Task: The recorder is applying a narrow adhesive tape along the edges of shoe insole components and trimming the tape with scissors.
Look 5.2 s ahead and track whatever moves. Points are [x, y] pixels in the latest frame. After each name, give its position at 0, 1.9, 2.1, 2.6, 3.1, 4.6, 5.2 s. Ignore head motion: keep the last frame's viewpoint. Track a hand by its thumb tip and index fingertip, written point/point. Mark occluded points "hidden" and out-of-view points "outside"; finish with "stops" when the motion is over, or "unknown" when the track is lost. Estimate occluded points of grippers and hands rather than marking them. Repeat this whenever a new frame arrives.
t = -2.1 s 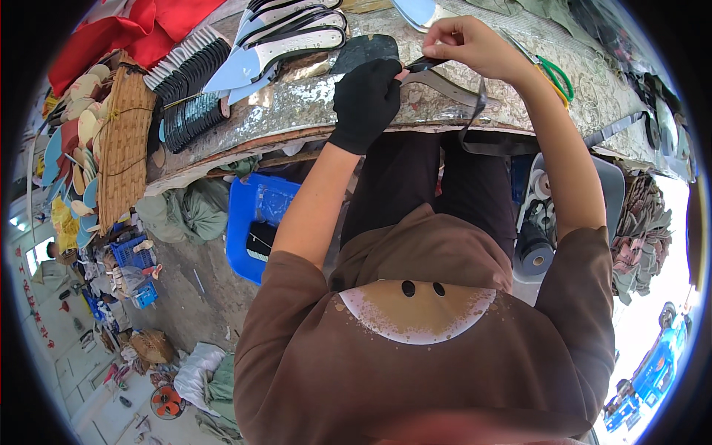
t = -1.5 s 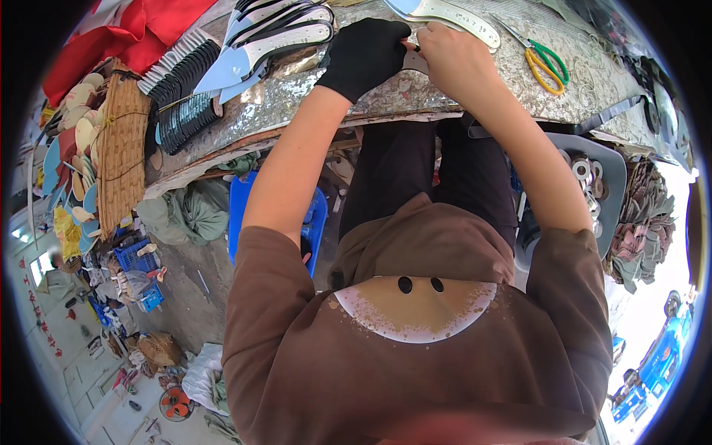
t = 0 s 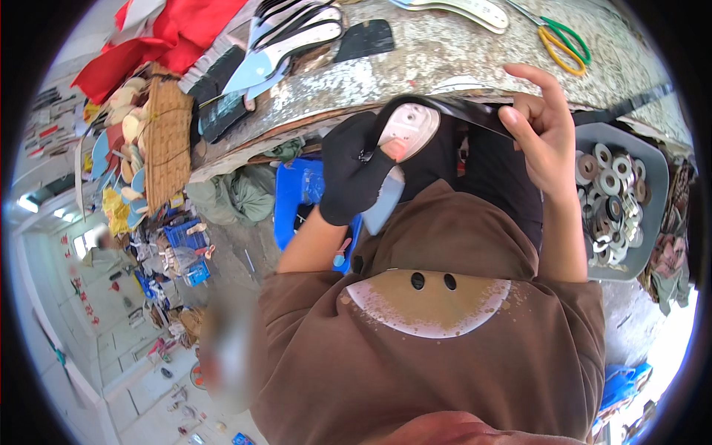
white insole with blue toe: [395, 161] [387, 169] [422, 146] [395, 185] [346, 126] [427, 217] [366, 140]
green and yellow scissors: [554, 37] [554, 37] [554, 37] [554, 37] [568, 36] [463, 194] [571, 80]
narrow black tape strip: [478, 115] [557, 147] [566, 141] [484, 179] [485, 174] [531, 157] [522, 170]
left hand: [405, 142]/[396, 128] [435, 158]/[423, 136] [443, 160]/[438, 115] [380, 199]/[405, 185] [340, 129]/[366, 126] [417, 167]/[420, 156] [393, 136]/[383, 125]
right hand: [501, 111]/[502, 103] [448, 162]/[452, 153] [449, 149]/[461, 156] [502, 132]/[511, 132] [580, 51]/[580, 34] [446, 222]/[459, 168] [561, 88]/[568, 60]

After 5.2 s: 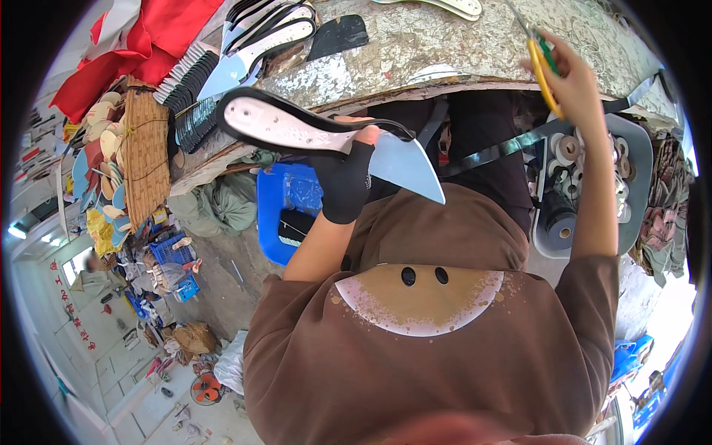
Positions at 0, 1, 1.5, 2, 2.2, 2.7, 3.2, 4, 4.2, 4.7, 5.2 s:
white insole with blue toe: [339, 139] [313, 88] [245, 72] stops
white insole with blue toe: hidden hidden hidden [381, 59] [400, 99] [406, 157] [419, 162] [413, 162] [387, 161] [361, 67] [366, 51]
white insole with blue toe: [451, 4] [451, 4] outside [384, 43] [409, 91] [417, 150] [431, 151] [427, 147] [465, 138] [450, 69] [426, 3]
green and yellow scissors: [541, 58] [539, 25] stops
narrow black tape strip: [501, 150] [523, 122] [541, 120] [541, 120] [541, 120] [541, 120] [541, 120] [541, 120] [541, 120] [541, 120] [541, 126]
left hand: [366, 131]/[355, 122] [323, 72]/[319, 81] [344, 52]/[331, 37] [380, 65]/[365, 21] [396, 104]/[390, 57] [415, 155]/[410, 119] [427, 175]/[423, 127] [416, 176]/[420, 128] [379, 172]/[392, 121] [361, 74]/[329, 49] [378, 75]/[284, 52]
right hand: [531, 67]/[535, 38] [415, 133]/[435, 139] [436, 4]/outside [424, 86]/[433, 63] [434, 137]/[436, 111] [422, 118]/[427, 78] [458, 73]/[449, 98] [448, 68]/[453, 105] [507, 58]/[505, 95] outside [429, 152]/[448, 154]

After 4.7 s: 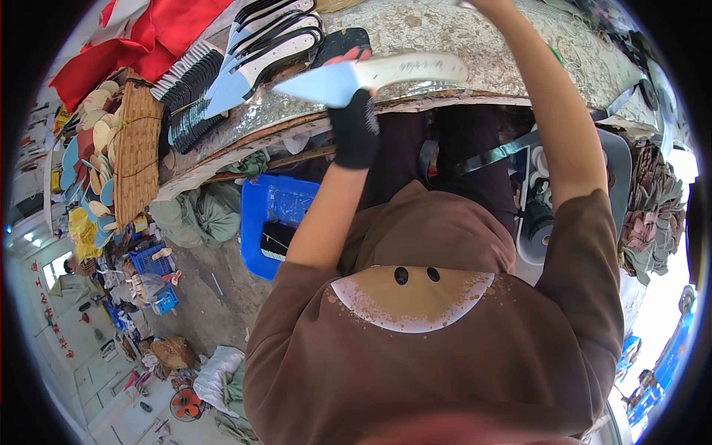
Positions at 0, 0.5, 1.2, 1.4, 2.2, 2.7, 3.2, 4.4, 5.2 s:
white insole with blue toe: [370, 75] [376, 60] [381, 55] [381, 55] [374, 51] [395, 55] [392, 59] [429, 66] [454, 123]
white insole with blue toe: [457, 85] [446, 23] stops
narrow black tape strip: [498, 154] [531, 139] [508, 134] [501, 130] [464, 91] [457, 70] [466, 84] [436, 57] [487, 114]
left hand: [370, 81]/[341, 56] [383, 85]/[298, 53] [410, 124]/[418, 129] [396, 119]/[405, 137] [351, 60]/[349, 48] [377, 58]/[371, 39] [381, 59]/[377, 47] [419, 60]/[432, 55] [445, 132]/[431, 115]
right hand: outside [425, 162]/[442, 165] [423, 159]/[434, 152] [435, 142]/[424, 140] [444, 64]/[453, 73] [402, 37]/[394, 32] [392, 45]/[390, 41] [445, 60]/[456, 56] [495, 105]/[518, 119]

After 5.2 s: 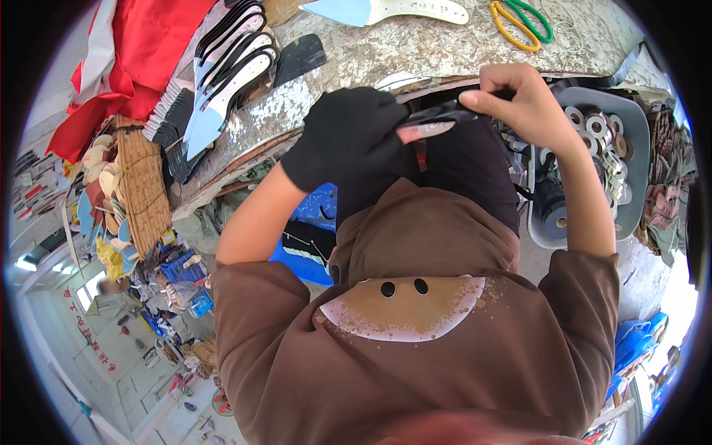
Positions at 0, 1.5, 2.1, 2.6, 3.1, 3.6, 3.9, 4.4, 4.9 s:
white insole with blue toe: [406, 131] [355, 177] [317, 203] [368, 144] [364, 152] [269, 143] [286, 126] [308, 151] [380, 208]
green and yellow scissors: [517, 20] [517, 20] [517, 20] [517, 20] [517, 20] [517, 20] [522, 18] [400, 198] [405, 158]
narrow black tape strip: [451, 110] [498, 129] [530, 146] [536, 126] [493, 161] [462, 142] [453, 151] [454, 158] [474, 142]
left hand: [409, 135]/[393, 118] [348, 124]/[357, 122] [330, 174]/[314, 163] [392, 165]/[405, 143] [362, 185]/[384, 164] [269, 149]/[282, 141] [287, 124]/[303, 118] [317, 148]/[302, 138] [366, 172]/[346, 158]
right hand: [462, 96]/[498, 106] [386, 165]/[396, 158] [382, 166]/[373, 145] [405, 143]/[415, 138] [534, 129]/[552, 141] [522, 47]/[523, 28] [544, 31]/[536, 9] [381, 228]/[394, 180] [390, 201]/[403, 155]

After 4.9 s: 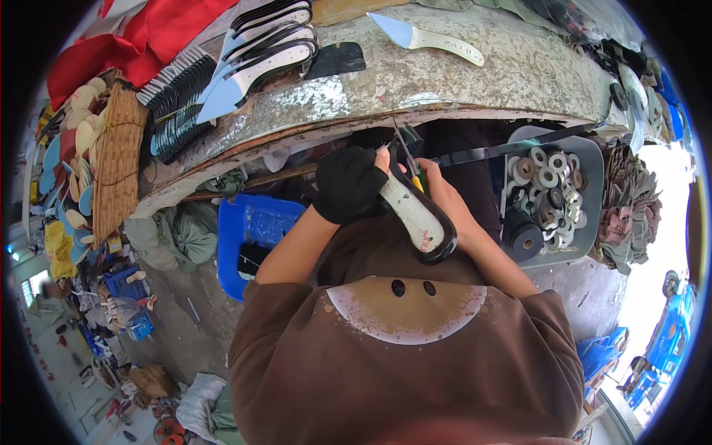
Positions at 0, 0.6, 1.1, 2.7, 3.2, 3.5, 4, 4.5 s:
white insole with blue toe: [406, 202] [361, 143] [363, 146] [276, 88] stops
white insole with blue toe: [426, 38] [426, 38] [426, 38] [426, 38] [426, 38] [426, 38] [418, 44] [419, 73]
green and yellow scissors: [413, 169] [507, 54] stops
narrow black tape strip: [489, 151] [462, 148] [462, 148] [445, 191] [447, 177] [463, 131] [428, 112] [479, 94]
left hand: [393, 169]/[388, 148] [375, 138]/[370, 133] [331, 107]/[366, 121] [365, 193]/[361, 190] [348, 185]/[344, 183] [435, 157]/[436, 152] [395, 37]/[388, 27] [395, 67]/[395, 46]
right hand: [403, 204]/[416, 164] [463, 103]/[467, 97] [393, 167]/[411, 173] [496, 197]/[490, 194] [583, 217]/[592, 217] [476, 137]/[464, 128] [424, 137]/[424, 136] [425, 52]/[416, 43]

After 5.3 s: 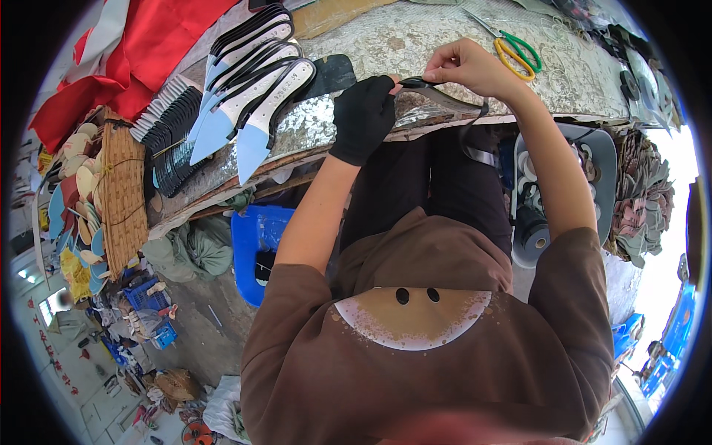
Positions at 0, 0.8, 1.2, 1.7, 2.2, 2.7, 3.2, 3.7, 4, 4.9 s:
white insole with blue toe: [423, 91] [438, 93] [443, 96] [453, 152] [409, 177] [417, 183] [424, 182] [397, 187] [407, 196] [416, 171]
narrow black tape strip: [481, 111] [446, 81] [462, 89] [481, 142] [444, 134] [426, 144] [434, 168] [448, 175] [446, 169] [454, 164]
left hand: [394, 87]/[396, 81] [425, 82]/[432, 76] [443, 91]/[444, 81] [459, 153]/[436, 140] [403, 141]/[399, 127] [405, 125]/[414, 124] [432, 140]/[431, 144] [433, 181]/[431, 164] [439, 179]/[439, 162] [423, 177]/[421, 177]
right hand: [426, 76]/[432, 77] [449, 82]/[458, 79] [478, 95]/[485, 92] [493, 126]/[515, 140] [465, 147]/[468, 145] [418, 150]/[429, 146] [435, 184]/[444, 177] [460, 166]/[446, 158] [453, 172]/[454, 162] [466, 146]/[463, 136]

